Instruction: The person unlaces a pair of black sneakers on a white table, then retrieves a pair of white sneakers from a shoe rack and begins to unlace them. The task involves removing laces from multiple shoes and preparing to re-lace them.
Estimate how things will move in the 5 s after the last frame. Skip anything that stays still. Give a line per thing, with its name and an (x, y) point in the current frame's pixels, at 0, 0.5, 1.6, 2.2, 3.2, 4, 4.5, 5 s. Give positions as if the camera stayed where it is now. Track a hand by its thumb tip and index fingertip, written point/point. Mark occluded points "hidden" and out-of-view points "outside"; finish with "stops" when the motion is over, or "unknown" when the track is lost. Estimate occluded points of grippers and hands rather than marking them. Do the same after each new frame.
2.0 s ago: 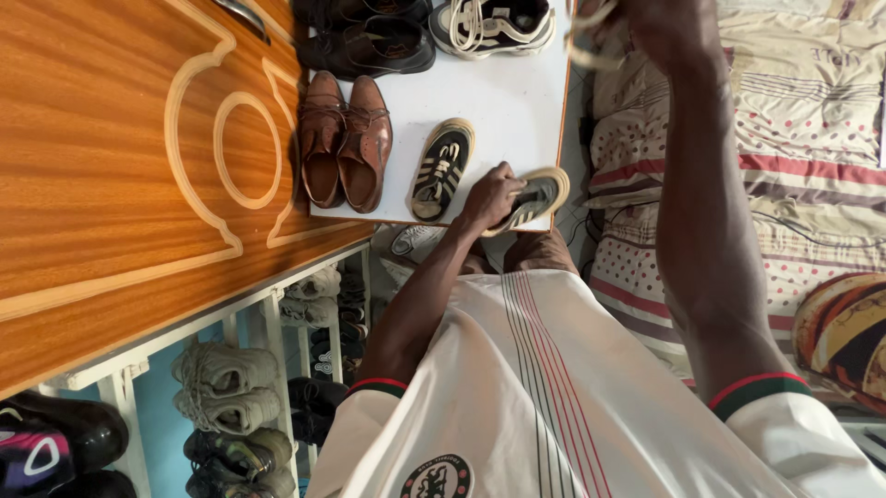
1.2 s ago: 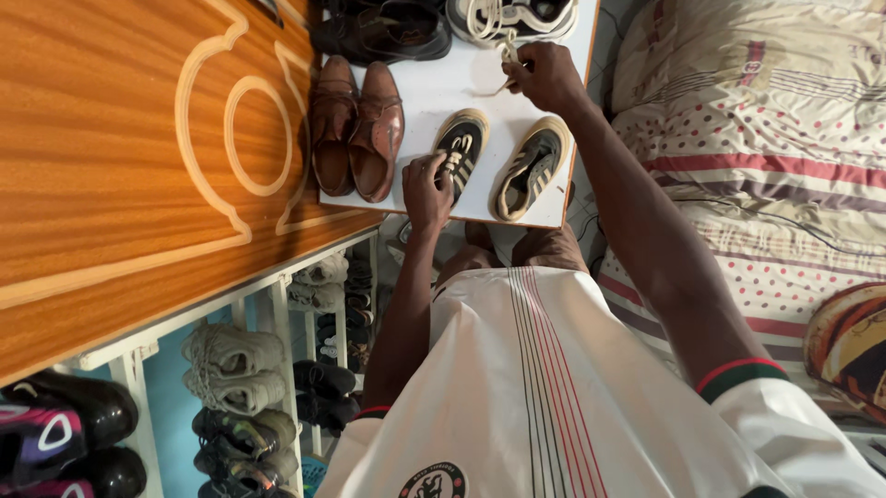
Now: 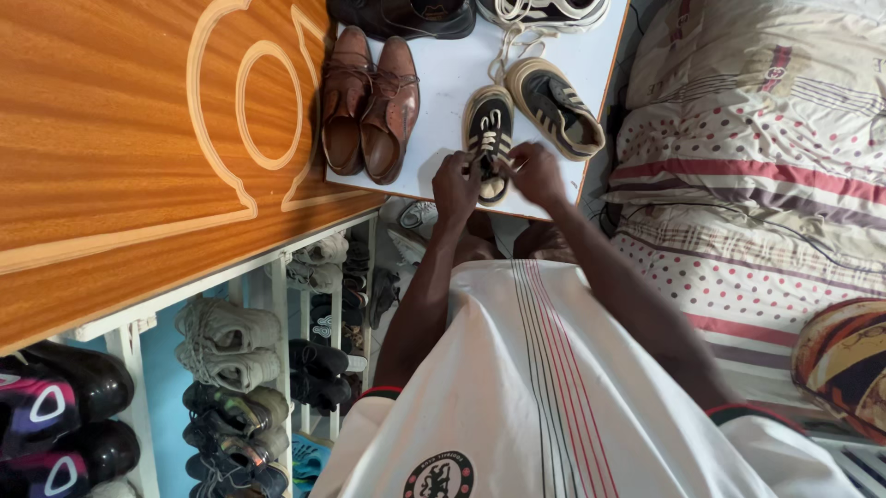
cream shoelace: (491, 140) (499, 141) (496, 144) (500, 155) (489, 151) (504, 150) (503, 148) (506, 161)
left hand: (478, 163)/(471, 157) (477, 165)/(471, 154) (477, 165)/(472, 153) (485, 172)/(491, 164) (443, 151)/(449, 151) (492, 152)/(489, 152) (505, 138)/(496, 162) (519, 144)/(501, 142)
right hand: (504, 161)/(515, 154) (545, 116)/(542, 114) (510, 160)/(511, 156) (522, 166)/(525, 165) (517, 156)/(522, 157) (521, 164)/(524, 163) (516, 168)/(520, 164) (514, 170)/(522, 164)

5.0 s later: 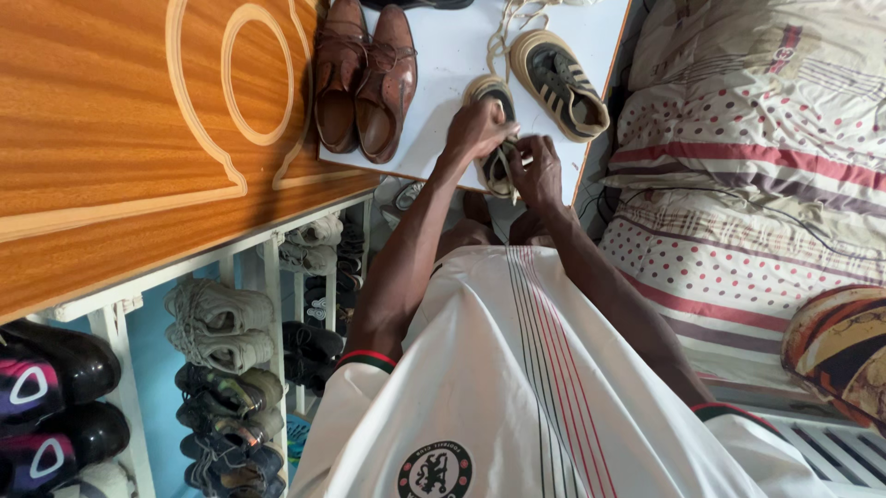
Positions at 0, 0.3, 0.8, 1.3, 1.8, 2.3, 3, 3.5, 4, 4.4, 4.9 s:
black striped sneaker: (496, 138) (504, 132) (511, 138) (509, 137) (504, 124) (502, 117) (496, 117) (495, 120) (497, 128) (496, 123) (493, 113)
cream shoelace: (505, 142) (513, 112) (509, 94) (525, 113) (521, 119) (508, 109) (502, 119) (505, 115) (504, 124) (503, 119) (505, 112)
left hand: (519, 127)/(501, 125) (518, 118)/(514, 100) (508, 98)/(508, 100) (508, 91)/(513, 94) (502, 123)/(497, 124) (491, 109)/(495, 116) (481, 128)/(480, 121) (493, 142)/(497, 128) (503, 156)/(486, 154) (502, 141)/(486, 137) (507, 128)/(502, 129)
right hand: (513, 154)/(521, 147) (506, 138)/(515, 145) (515, 136)/(512, 121) (553, 108)/(540, 92) (529, 126)/(538, 115) (526, 121)/(529, 119) (521, 131)/(523, 136) (518, 133)/(518, 135) (525, 134)/(526, 135) (529, 130)/(531, 130) (519, 136)/(524, 135)

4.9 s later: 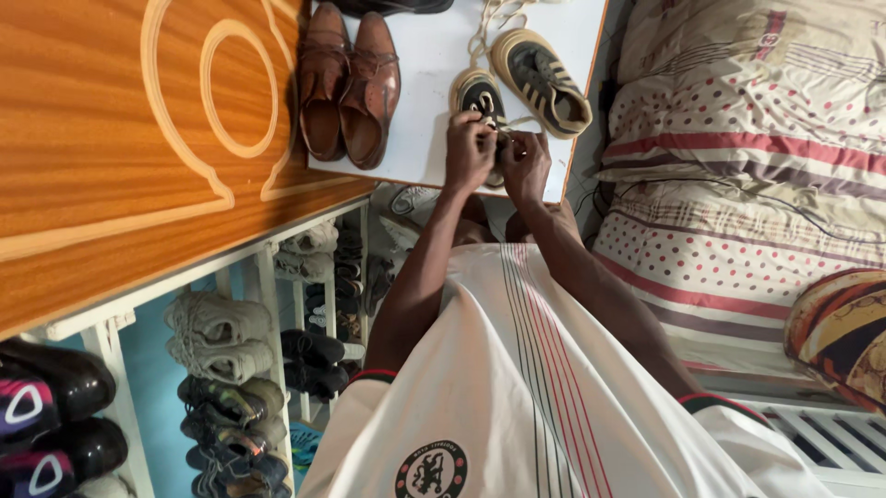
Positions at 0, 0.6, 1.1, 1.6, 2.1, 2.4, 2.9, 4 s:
black striped sneaker: (480, 119) (485, 118) (485, 124) (490, 117) (491, 122) (490, 122) (494, 126) (500, 125)
cream shoelace: (491, 118) (489, 118) (484, 140) (495, 117) (497, 125) (494, 128) (493, 126) (505, 115)
left hand: (494, 133)/(489, 134) (492, 152)/(490, 134) (464, 153)/(472, 146) (493, 130)/(494, 125) (486, 130)/(482, 121) (477, 156)/(481, 136) (472, 132)/(471, 126) (505, 122)/(489, 116)
right hand: (506, 140)/(512, 140) (507, 138)/(512, 139) (514, 138)/(514, 138) (518, 140)/(518, 140) (517, 142)/(520, 141) (514, 142)/(512, 124) (509, 159)/(512, 155) (513, 162)/(517, 147)

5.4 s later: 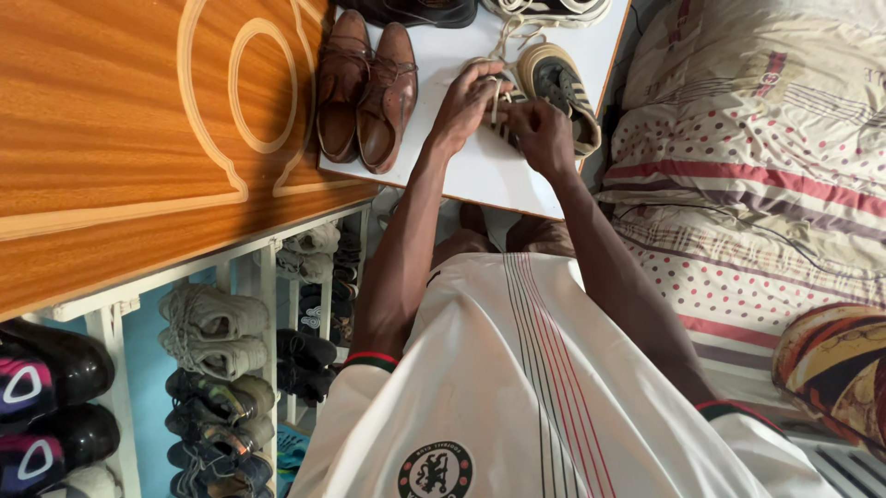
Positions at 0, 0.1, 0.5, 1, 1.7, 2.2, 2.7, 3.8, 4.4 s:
black striped sneaker: (504, 111) (500, 109) (496, 115) (499, 126) (488, 115) (491, 139) (490, 141) (491, 135) (498, 135)
cream shoelace: (497, 97) (496, 96) (507, 92) (510, 68) (508, 104) (508, 119) (501, 123) (496, 121) (485, 125)
left hand: (499, 77)/(504, 62) (498, 87)/(498, 76) (481, 99)/(482, 88) (513, 66)/(516, 46) (495, 132)/(481, 126) (477, 156)/(473, 139) (492, 154)/(489, 140) (476, 124)/(471, 120) (453, 120)/(449, 117)
right hand: (517, 115)/(511, 111) (512, 121)/(506, 107) (515, 81)/(504, 89) (491, 105)/(504, 77) (508, 131)/(515, 96) (518, 140)/(518, 142) (510, 149)/(512, 150) (517, 140)/(518, 144) (529, 142)/(527, 145)

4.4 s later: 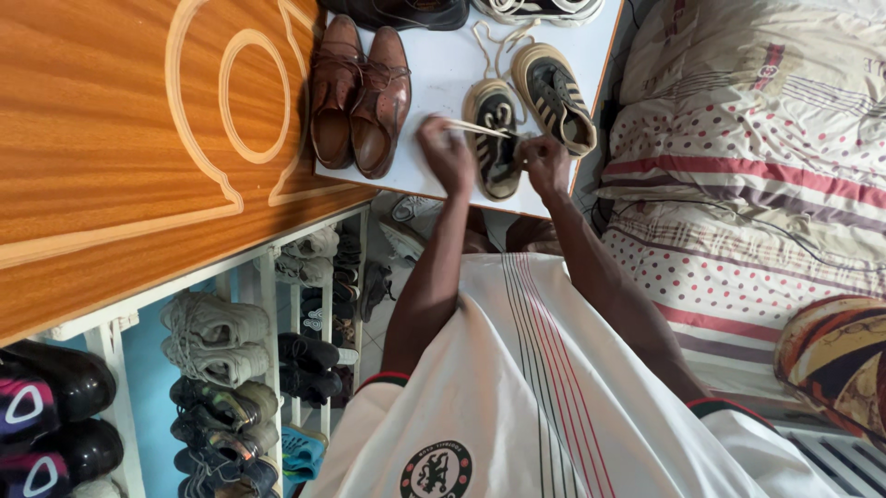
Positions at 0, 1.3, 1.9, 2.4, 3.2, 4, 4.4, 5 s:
cream shoelace: (480, 127) (492, 101) (506, 133) (504, 126) (507, 117) (503, 76) (516, 82) (522, 136)
left hand: (448, 123)/(444, 120) (488, 106)/(492, 104) (498, 128)/(487, 126) (496, 132)/(487, 128) (522, 119)/(492, 96) (497, 80)/(503, 75) (491, 66)/(485, 68) (490, 103)/(481, 105)
right hand: (525, 144)/(523, 147) (518, 145)/(519, 150) (521, 148)/(520, 127) (509, 168)/(507, 158) (509, 152)/(513, 147) (516, 106)/(503, 96) (539, 66)/(522, 81) (612, 114)/(591, 148)

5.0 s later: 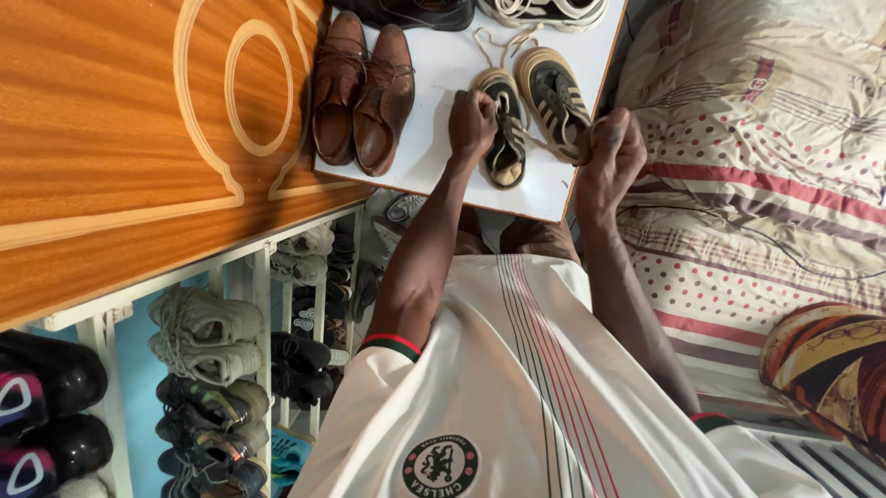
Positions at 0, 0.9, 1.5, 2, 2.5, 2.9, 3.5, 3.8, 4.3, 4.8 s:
black striped sneaker: (503, 127) (489, 126) (513, 148) (487, 144) (508, 115) (508, 135) (467, 130) stops
cream shoelace: (529, 136) (498, 72) (517, 91) (492, 109) (449, 95) (370, 10) (498, 93) (469, 119) (386, 146) (506, 84)
left hand: (495, 102)/(486, 104) (513, 77)/(503, 36) (504, 136)/(498, 109) (485, 127)/(489, 124) (401, 48)/(415, 57) (379, 13)/(396, 11) (482, 60)/(474, 26) (605, 437)/(660, 303) (603, 411)/(672, 270) (551, 301)/(585, 203)
right hand: (622, 115)/(599, 148) (494, 124)/(498, 107) (536, 62)/(528, 72) (517, 115)/(509, 112) (513, 131)/(519, 132) (503, 133)/(513, 132) (503, 114)/(515, 91) (497, 71)/(497, 60) (494, 89)/(498, 86) (499, 75)/(501, 64)

